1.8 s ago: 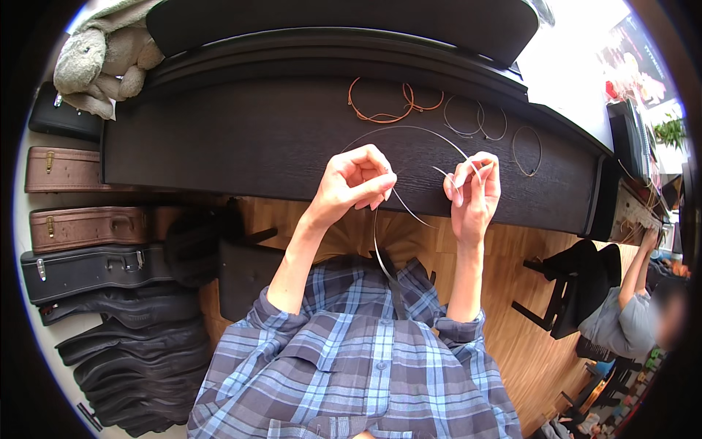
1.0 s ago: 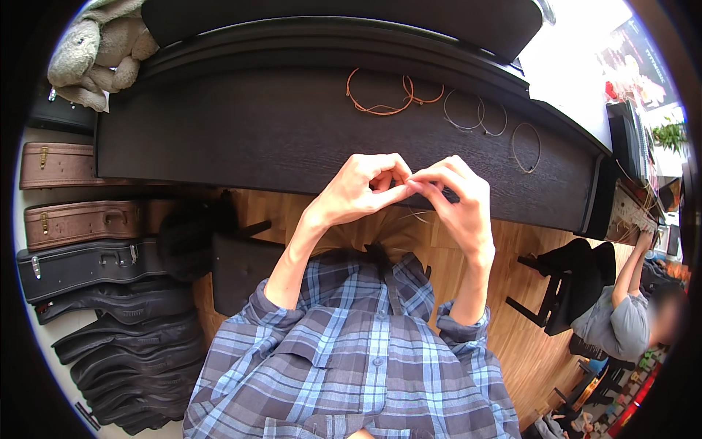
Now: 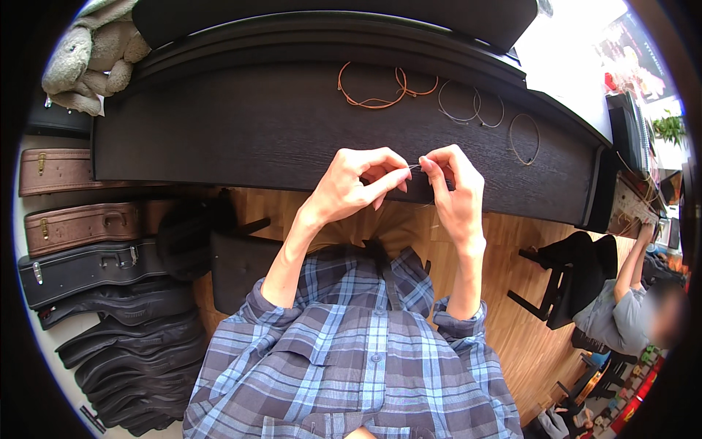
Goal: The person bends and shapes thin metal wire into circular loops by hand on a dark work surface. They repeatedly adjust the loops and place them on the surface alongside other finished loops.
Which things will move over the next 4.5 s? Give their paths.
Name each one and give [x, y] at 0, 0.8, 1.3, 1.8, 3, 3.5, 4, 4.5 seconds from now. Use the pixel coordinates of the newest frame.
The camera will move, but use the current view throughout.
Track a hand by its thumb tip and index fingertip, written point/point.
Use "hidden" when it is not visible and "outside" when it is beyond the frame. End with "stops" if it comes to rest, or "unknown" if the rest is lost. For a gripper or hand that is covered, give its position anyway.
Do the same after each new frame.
left hand: [403, 176]/[406, 174] [401, 168]/[399, 167] [401, 167]/[400, 164] [397, 162]/[396, 163] [400, 166]/[398, 166] [403, 167]/[401, 164] [395, 156]/[392, 154] [397, 160]/[397, 158]
right hand: [422, 163]/[427, 160] [425, 166]/[421, 159] [424, 168]/[417, 164] [416, 177]/[414, 162] [423, 171]/[424, 168] [433, 160]/[436, 158] [427, 169]/[423, 160] [428, 171]/[428, 166]

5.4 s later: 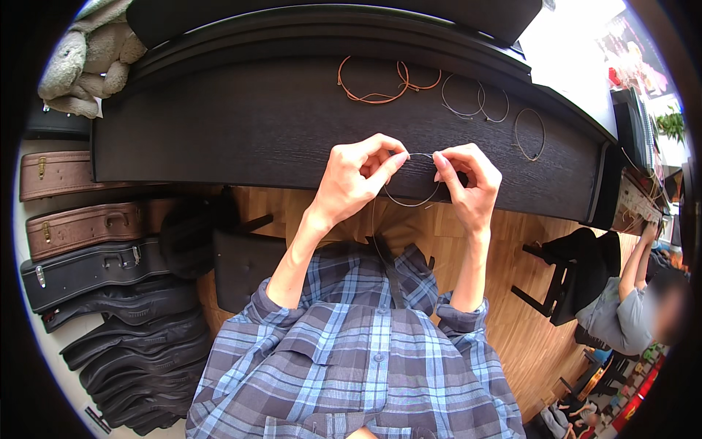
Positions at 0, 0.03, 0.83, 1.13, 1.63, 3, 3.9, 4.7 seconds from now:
long silver wire string: [412, 180] [412, 180] [412, 176] [413, 180] [421, 167] [420, 168] [421, 164] [424, 180]
left hand: [403, 159]/[402, 154] [403, 159]/[403, 154] [405, 157]/[404, 153] [408, 168]/[407, 160] [408, 164]/[401, 156] [404, 168]/[406, 164] [401, 154]/[400, 141] [397, 177]/[401, 175]
right hand: [436, 158]/[440, 155] [437, 158]/[440, 155] [429, 160]/[432, 151] [424, 162]/[425, 156] [444, 153]/[441, 149] unknown

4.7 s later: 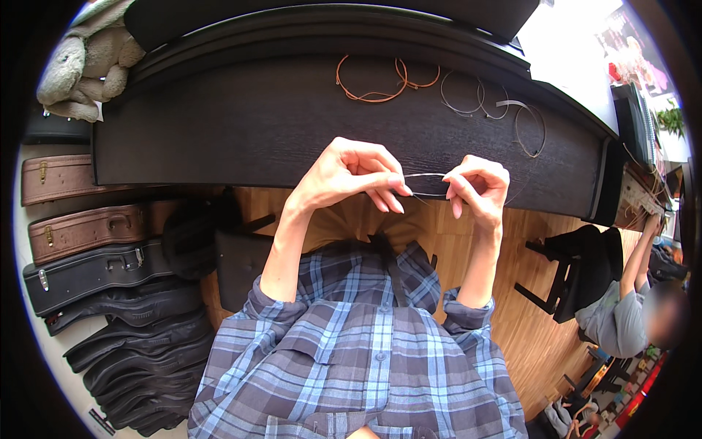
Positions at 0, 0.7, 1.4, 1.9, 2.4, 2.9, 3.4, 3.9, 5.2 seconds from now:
long silver wire string: [424, 182] [425, 192] [438, 189] [438, 180] [434, 166] [440, 163] [420, 143] [411, 139] [272, 97]
silver wire loop: [463, 92] [463, 92] [456, 103] [455, 125] [456, 137] [455, 138] [454, 139] [448, 151] [274, 91]
small silver wire loop: [493, 100] [493, 100] [472, 133] [466, 166] [462, 164] [460, 165] [455, 163] [456, 158] [449, 113]
left hand: [397, 179]/[401, 177] [407, 196]/[396, 184] [404, 204]/[406, 201] [403, 201]/[399, 190] [398, 175]/[394, 171] [430, 161]/[425, 157] [399, 130]/[402, 144] [393, 132]/[395, 146] [251, 89]/[261, 99]
right hand: [449, 175]/[444, 176] [465, 191]/[462, 191] [476, 183]/[474, 180] [476, 174]/[475, 175] [474, 165]/[472, 165] [470, 160]/[471, 154] [473, 159]/[484, 151] [471, 144]/[479, 145] [460, 111]/[476, 99]

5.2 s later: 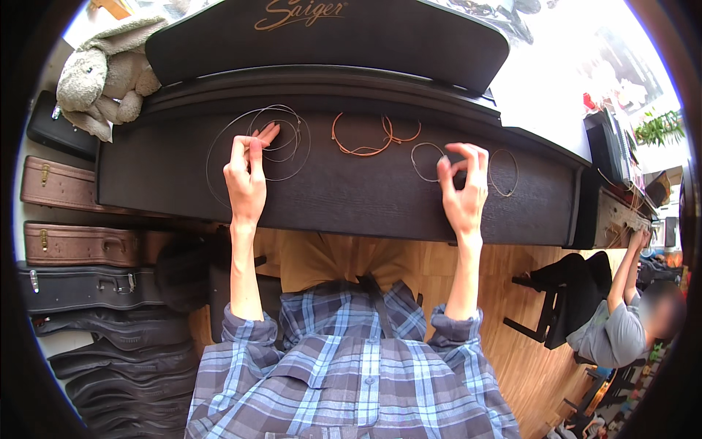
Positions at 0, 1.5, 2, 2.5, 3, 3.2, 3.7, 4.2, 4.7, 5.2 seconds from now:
long silver wire string: [274, 146] [245, 174] [344, 210] [356, 202] [324, 173] stops
silver wire loop: [276, 140] [254, 150] stops
small silver wire loop: [429, 162] [436, 164] [428, 185] [428, 185] [428, 185] [428, 185] [459, 141] stops
left hand: [256, 137]/[264, 147] [226, 178]/[238, 182] [311, 212]/[324, 222] [333, 194]/[344, 205] [301, 167]/[312, 181] [304, 170]/[315, 183] [306, 171]/[316, 185] [303, 171]/[314, 185] [296, 170]/[310, 182] [297, 169]/[309, 182]
right hand: [438, 160]/[453, 148] [433, 183]/[459, 163] [422, 208]/[427, 191] [408, 190]/[401, 181] [440, 138]/[439, 139] [443, 179]/[453, 171] [456, 150]/[467, 146] [456, 159]/[469, 152] [459, 159]/[467, 154] [414, 164]/[420, 142]

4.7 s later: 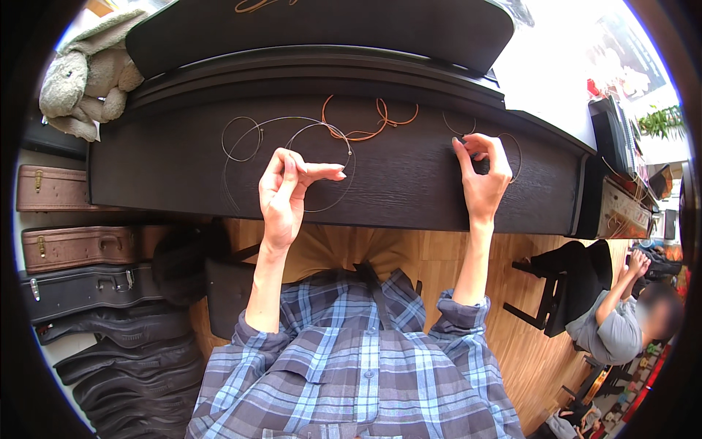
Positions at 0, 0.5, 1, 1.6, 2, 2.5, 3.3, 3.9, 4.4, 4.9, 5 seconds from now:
long silver wire string: [315, 165] [316, 165] [315, 165] [315, 166] [319, 170] [332, 183] [355, 187] [350, 175] [332, 164] [342, 169] [344, 171]
small copper wire loop: [397, 109] [397, 109] [415, 123] [421, 119] stops
left hand: [286, 157]/[301, 170] [287, 156]/[301, 170] [285, 157]/[299, 171] [285, 158]/[301, 171] [291, 159]/[305, 175] [304, 165]/[316, 182] [333, 176]/[336, 190] [318, 171]/[325, 188] [299, 163]/[312, 179] [306, 169]/[321, 181] [309, 170]/[325, 182]
right hand: [459, 142]/[468, 138] [412, 148]/[418, 124] [413, 143]/[424, 142] [413, 148]/[422, 145] [409, 152]/[416, 144] [378, 180]/[375, 168] [393, 170]/[395, 166] [463, 158]/[457, 154] [485, 164]/[477, 156] stops

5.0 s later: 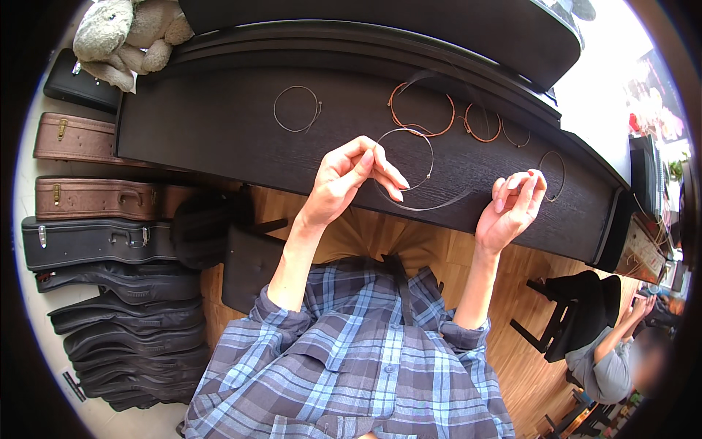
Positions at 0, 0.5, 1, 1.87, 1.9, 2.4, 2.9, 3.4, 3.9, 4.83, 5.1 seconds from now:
long silver wire string: [403, 160] [409, 172] [414, 183] [434, 208] [435, 208] [429, 211] [423, 212] [429, 219] [433, 225] [438, 239] [439, 246]
left hand: [367, 152]/[380, 168] [380, 161]/[394, 177] [389, 188]/[404, 188] [398, 208]/[418, 188] [398, 207]/[417, 188] [393, 192]/[412, 179] [391, 176]/[403, 167] [406, 223]/[409, 180] [411, 218]/[405, 216] [405, 226]/[406, 242] [403, 235]/[414, 261]
right hand: [534, 181]/[531, 170] [469, 174]/[476, 174] [379, 239]/[382, 231] [384, 234]/[383, 229] [384, 234]/[382, 229] [447, 218]/[445, 206] [443, 212]/[443, 212] [449, 209]/[449, 206] [465, 218]/[457, 219] [469, 229]/[460, 233] [474, 232]/[467, 238]

